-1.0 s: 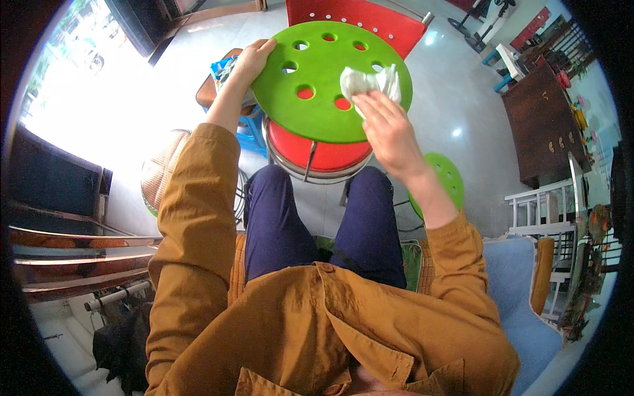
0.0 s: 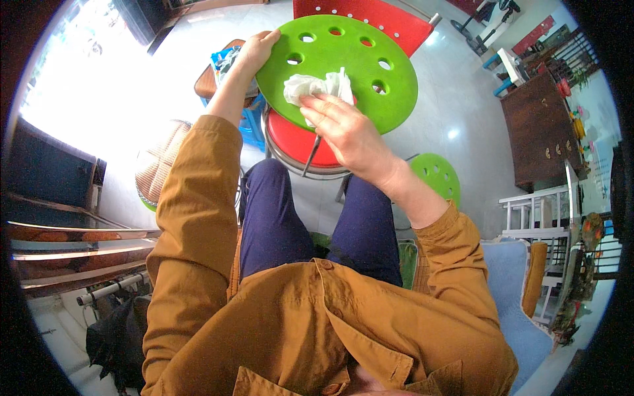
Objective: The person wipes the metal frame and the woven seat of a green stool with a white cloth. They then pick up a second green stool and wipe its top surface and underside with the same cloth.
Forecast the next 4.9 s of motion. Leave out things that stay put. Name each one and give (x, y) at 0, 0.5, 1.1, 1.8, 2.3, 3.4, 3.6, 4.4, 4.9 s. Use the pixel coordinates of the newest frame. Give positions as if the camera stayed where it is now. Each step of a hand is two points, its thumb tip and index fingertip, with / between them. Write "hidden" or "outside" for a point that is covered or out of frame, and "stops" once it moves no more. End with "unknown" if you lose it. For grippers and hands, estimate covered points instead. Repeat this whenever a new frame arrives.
white cloth: (318, 90) (397, 72) (376, 76) (285, 88) (342, 34) (271, 74) (260, 59) (354, 19) (255, 59)
left hand: (277, 31)/(278, 35) (276, 32)/(277, 36) (269, 33)/(272, 37) (267, 38)/(274, 46) (275, 38)/(283, 45) (266, 41)/(275, 48) (265, 45)/(271, 45) (268, 41)/(278, 50) (257, 46)/(268, 46)
right hand: (319, 126)/(305, 105) (393, 99)/(388, 85) (375, 105)/(372, 92) (301, 123)/(288, 101) (336, 57)/(335, 46) (289, 110)/(273, 90) (271, 85)/(253, 73) (353, 23)/(355, 21) (260, 90)/(249, 75)

